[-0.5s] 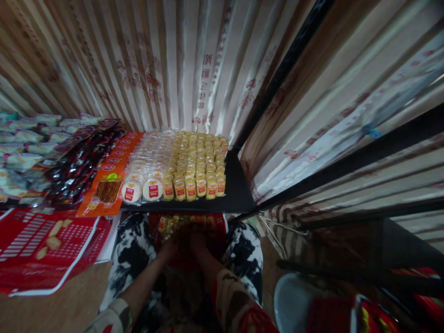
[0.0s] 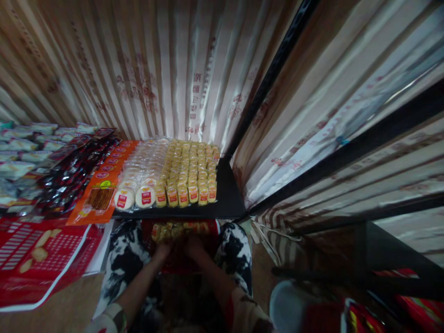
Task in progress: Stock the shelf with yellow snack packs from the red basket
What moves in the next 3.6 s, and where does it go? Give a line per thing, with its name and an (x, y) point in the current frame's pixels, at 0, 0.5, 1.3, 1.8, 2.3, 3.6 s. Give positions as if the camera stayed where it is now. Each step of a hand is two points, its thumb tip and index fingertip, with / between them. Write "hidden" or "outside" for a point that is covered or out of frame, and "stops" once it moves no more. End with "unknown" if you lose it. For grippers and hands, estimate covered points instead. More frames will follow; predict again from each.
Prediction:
yellow snack pack: hidden (185, 241) (228, 188) (228, 163) (222, 159) (217, 160)
right hand: (183, 241)/(184, 239) (187, 249)/(187, 244) (231, 194)/(230, 189) (229, 170)/(229, 167) (223, 165)/(222, 162) (228, 177)/(228, 173)

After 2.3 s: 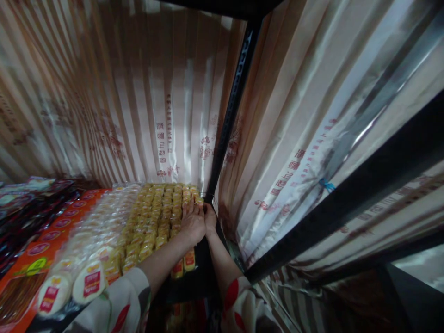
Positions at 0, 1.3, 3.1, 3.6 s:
left hand: (202, 220)/(205, 210) (205, 257)/(214, 242) unknown
right hand: (201, 209)/(201, 205) (206, 227)/(207, 220) outside outside

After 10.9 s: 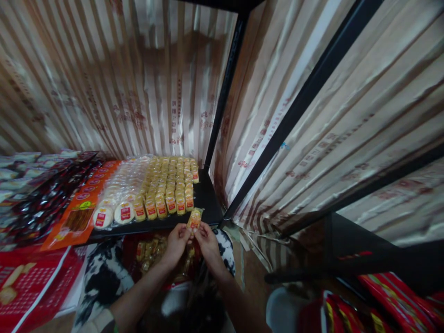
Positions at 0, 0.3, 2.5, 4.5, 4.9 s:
yellow snack pack: (195, 219) (205, 203) (196, 179) stops
left hand: (193, 227)/(192, 228) (199, 213)/(198, 208) (214, 195)/(214, 187) unknown
right hand: (193, 228)/(195, 223) (205, 209)/(207, 205) (196, 201)/(195, 193) (161, 262)/(158, 263) (166, 257)/(166, 250)

